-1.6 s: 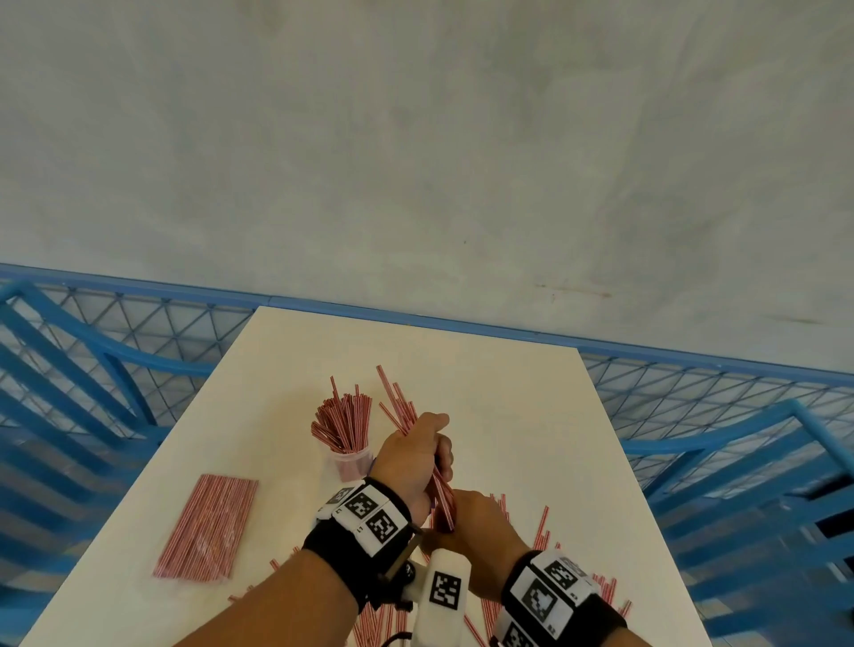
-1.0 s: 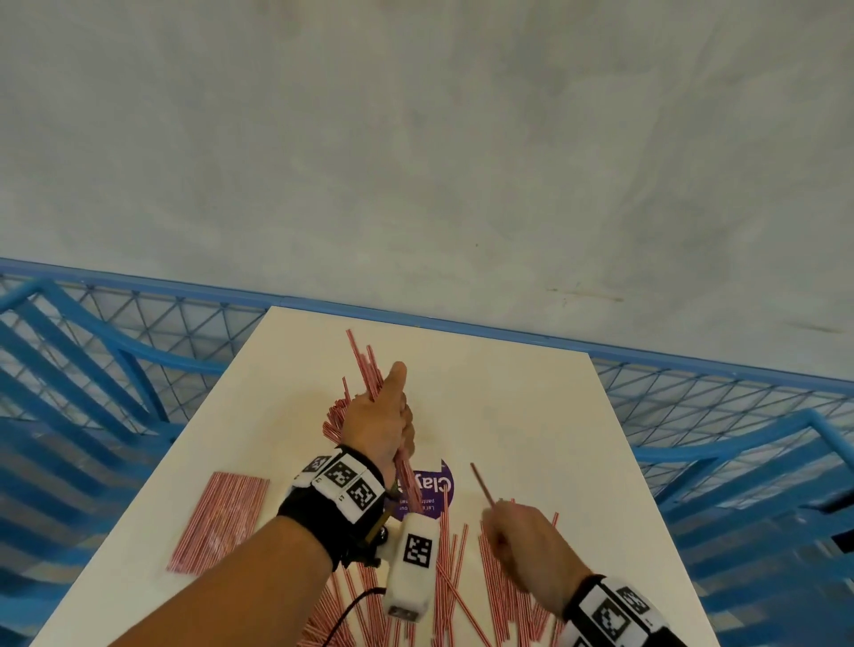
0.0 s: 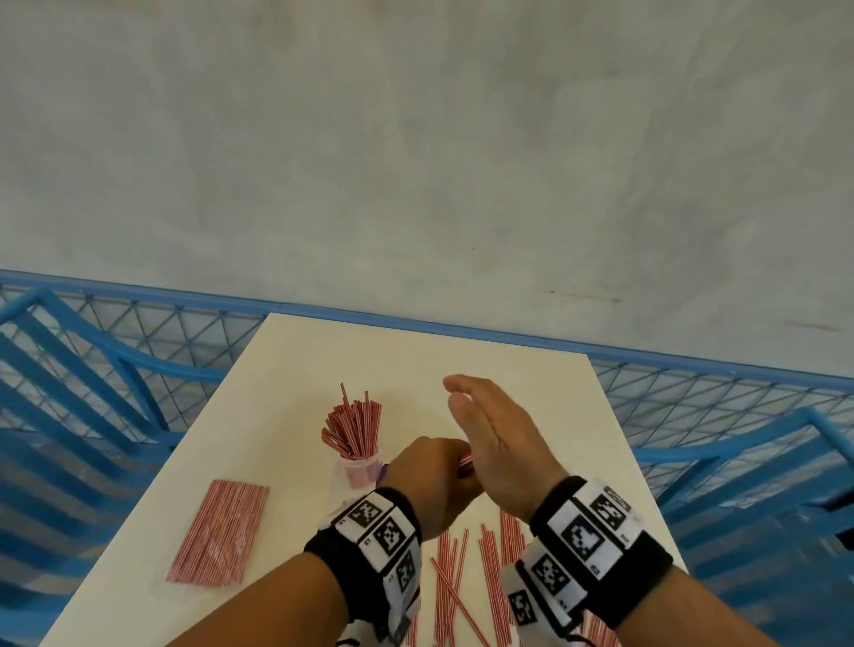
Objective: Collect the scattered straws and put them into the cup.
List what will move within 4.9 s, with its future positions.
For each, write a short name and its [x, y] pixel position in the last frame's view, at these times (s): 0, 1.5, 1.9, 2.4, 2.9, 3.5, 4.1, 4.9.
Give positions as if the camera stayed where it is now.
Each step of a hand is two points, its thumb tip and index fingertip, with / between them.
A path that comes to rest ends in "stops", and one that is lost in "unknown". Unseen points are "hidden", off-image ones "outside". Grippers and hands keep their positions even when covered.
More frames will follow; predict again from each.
bunch of red striped straws: [464, 466] [442, 407] [440, 408] [437, 410] [448, 414] [349, 390] hidden hidden
left hand: [488, 464]/[469, 479] [479, 402]/[458, 438] [497, 459]/[487, 480] [473, 374]/[451, 413] [482, 385]/[458, 424] [364, 362]/[371, 374] [367, 390]/[352, 381] [469, 559]/[433, 558]
right hand: [457, 392]/[441, 372] [490, 468]/[500, 496] [446, 396]/[429, 377] [471, 504]/[485, 525] [465, 541]/[483, 559] [496, 567]/[508, 586] [491, 556]/[499, 569] [500, 556]/[528, 561]

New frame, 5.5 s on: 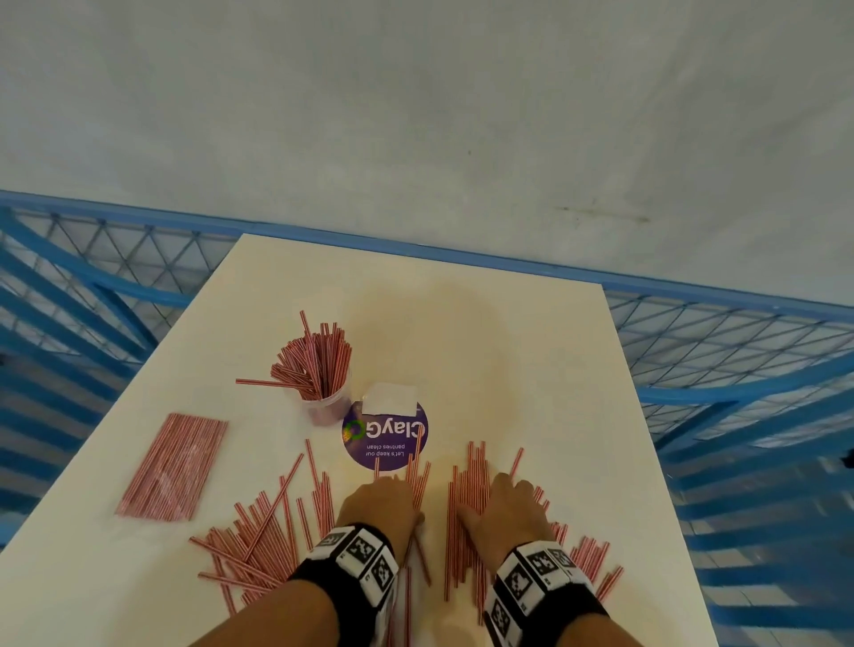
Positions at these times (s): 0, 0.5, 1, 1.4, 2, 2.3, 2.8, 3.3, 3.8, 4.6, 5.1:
bunch of red striped straws: [474, 507] [482, 497] [481, 481] [488, 462] [450, 428] [436, 437] [423, 425] [366, 407] [342, 405] [460, 441] [455, 462]
left hand: [420, 505]/[398, 494] [413, 510]/[395, 480] [393, 485]/[391, 479] [397, 480]/[393, 474] [483, 428]/[448, 463] [458, 444]/[443, 466] [439, 408]/[439, 443] [373, 362]/[374, 397] [359, 355]/[365, 387] [474, 458]/[458, 495] [461, 475]/[440, 502]
right hand: [457, 499]/[495, 480] [468, 512]/[493, 495] [478, 504]/[481, 505] [491, 482]/[492, 490] [441, 478]/[455, 465] [439, 495]/[489, 400] [429, 499]/[434, 484] [439, 475]/[447, 528] [476, 428]/[471, 485] [500, 376]/[428, 407] [526, 362]/[490, 370]

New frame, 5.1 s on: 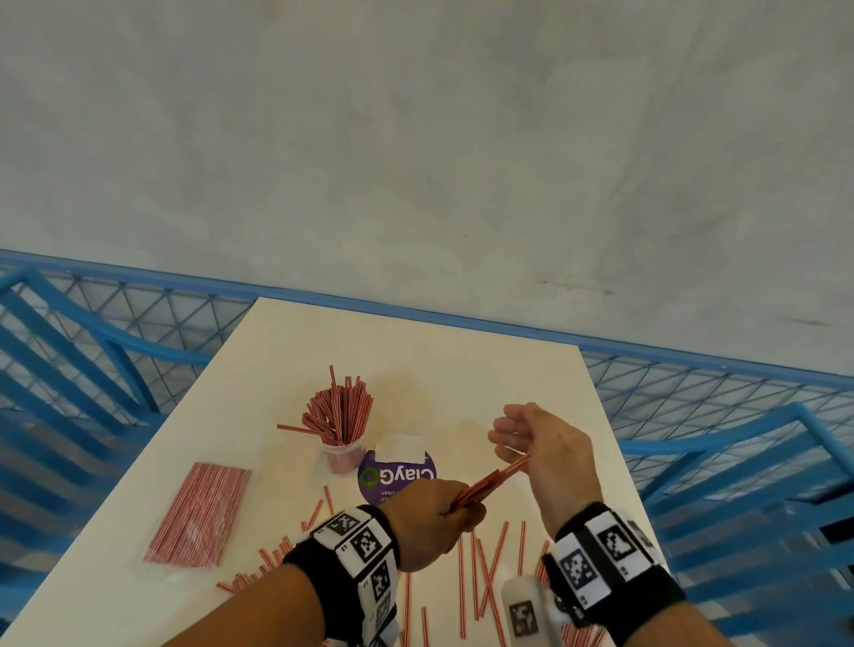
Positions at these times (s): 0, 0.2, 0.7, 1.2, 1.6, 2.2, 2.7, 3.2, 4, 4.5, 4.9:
bunch of red striped straws: [478, 491] [475, 486] [479, 477] [483, 477] [469, 486] [478, 482] [447, 399] [472, 426] [467, 470] [432, 404] [465, 405]
left hand: [483, 502]/[466, 528] [476, 499]/[457, 524] [488, 496]/[468, 514] [496, 479]/[479, 507] [494, 505]/[464, 514] [492, 493]/[474, 507] [479, 340]/[450, 381] [510, 403]/[491, 445] [486, 475]/[471, 501] [475, 371]/[445, 407] [502, 386]/[478, 421]
right hand: [531, 405]/[502, 413] [507, 414]/[491, 435] [489, 419]/[486, 442] [505, 410]/[486, 419] [483, 428]/[465, 431] [470, 428]/[461, 410] [459, 526]/[461, 529] [446, 500]/[446, 498] [482, 396]/[453, 378] [452, 495]/[455, 509] unknown

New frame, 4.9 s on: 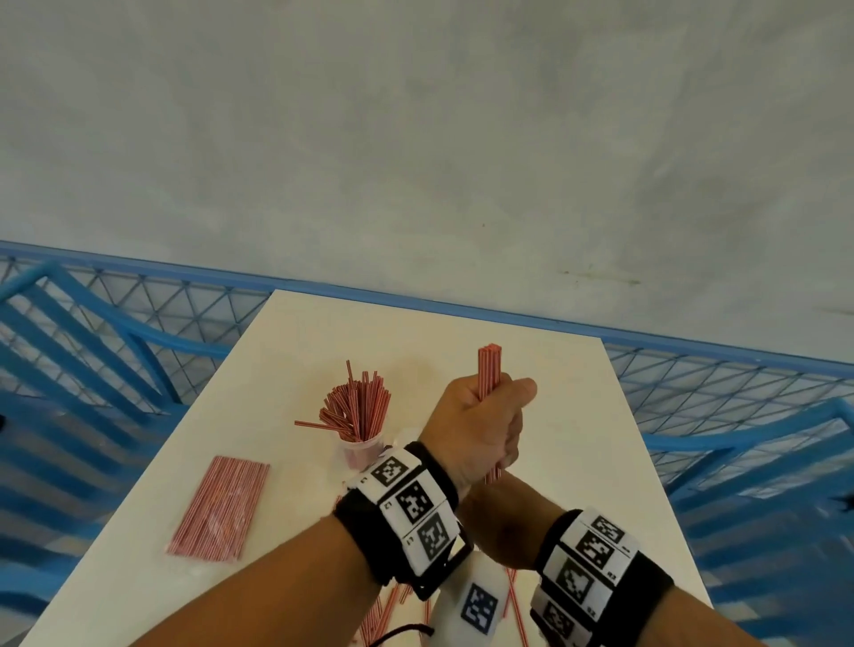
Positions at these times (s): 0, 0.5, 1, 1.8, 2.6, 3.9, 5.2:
bunch of red striped straws: [490, 407] [354, 362] hidden hidden hidden hidden hidden
bunch of red striped straws: hidden hidden hidden [563, 618] [575, 612] [602, 564] [572, 502]
left hand: [529, 387]/[505, 425] [373, 330]/[386, 358] [365, 346]/[368, 377] [444, 429]/[436, 416] [500, 587]/[472, 569] [503, 551]/[491, 545] [559, 521]/[544, 547]

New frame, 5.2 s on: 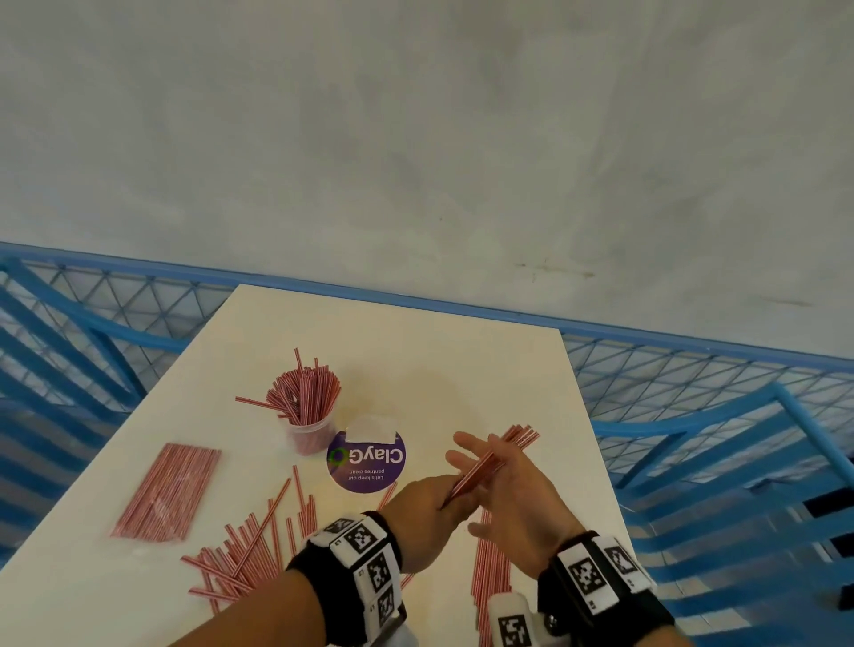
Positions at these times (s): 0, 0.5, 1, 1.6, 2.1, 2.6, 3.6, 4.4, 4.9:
bunch of red striped straws: [483, 467] [462, 494] [441, 476] [422, 416] [407, 419] [366, 400] [314, 375] hidden hidden
bunch of red striped straws: [491, 574] [491, 574] [491, 574] [491, 574] [491, 574] [491, 574] [491, 574] [494, 581] [475, 540]
left hand: [481, 490]/[468, 515] [479, 500]/[465, 506] [455, 472]/[435, 496] [463, 377]/[441, 417] [433, 426]/[403, 452] [438, 437]/[440, 439] [317, 337]/[311, 368] [419, 518]/[387, 497] [434, 550]/[406, 525]
right hand: [487, 435]/[452, 438] [465, 432]/[450, 464] [467, 403]/[452, 386] [400, 511]/[400, 513] [468, 384]/[452, 407] [379, 381]/[366, 370] [475, 438]/[465, 433] [472, 566]/[522, 572] [482, 553]/[483, 543]

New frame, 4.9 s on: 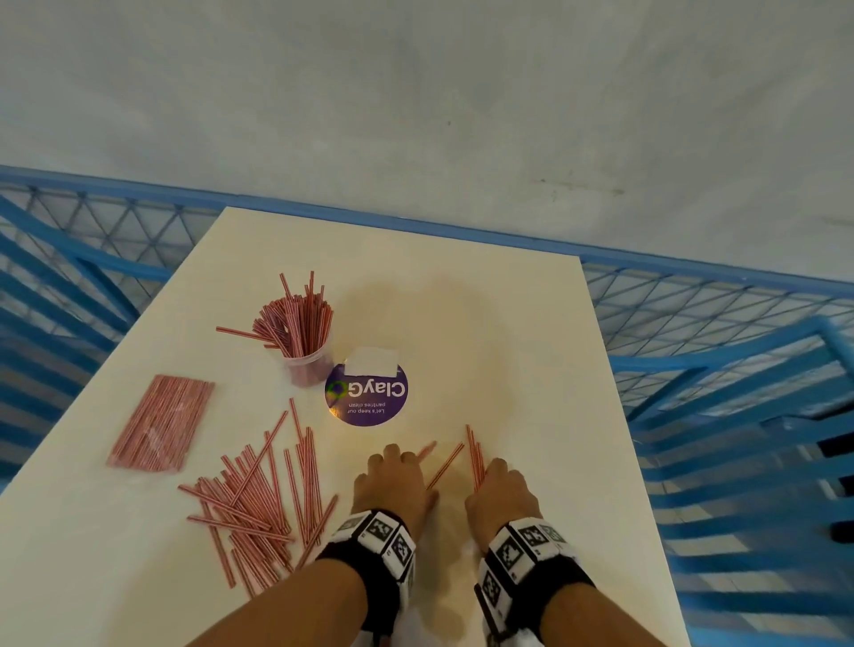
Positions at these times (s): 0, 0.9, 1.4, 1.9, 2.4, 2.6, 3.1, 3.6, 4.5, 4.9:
bunch of red striped straws: [479, 474] [496, 459] [512, 460] [488, 483] [486, 485] [498, 468] [484, 428] [475, 419] [478, 376] [480, 373]
left hand: [435, 482]/[408, 457] [433, 471]/[428, 464] [420, 462]/[419, 450] [419, 486]/[416, 471] [421, 479]/[412, 472] [420, 462]/[411, 464] [414, 452]/[436, 460] [418, 437]/[436, 441] [476, 408]/[465, 441] [469, 415]/[445, 438]
right hand: [486, 486]/[487, 476] [492, 469]/[499, 471] [500, 470]/[504, 482] [473, 508]/[483, 512] [473, 498]/[484, 513] [485, 479]/[493, 498] [468, 406]/[460, 429] [457, 390]/[444, 401] [473, 337]/[453, 374] [457, 356]/[434, 392]

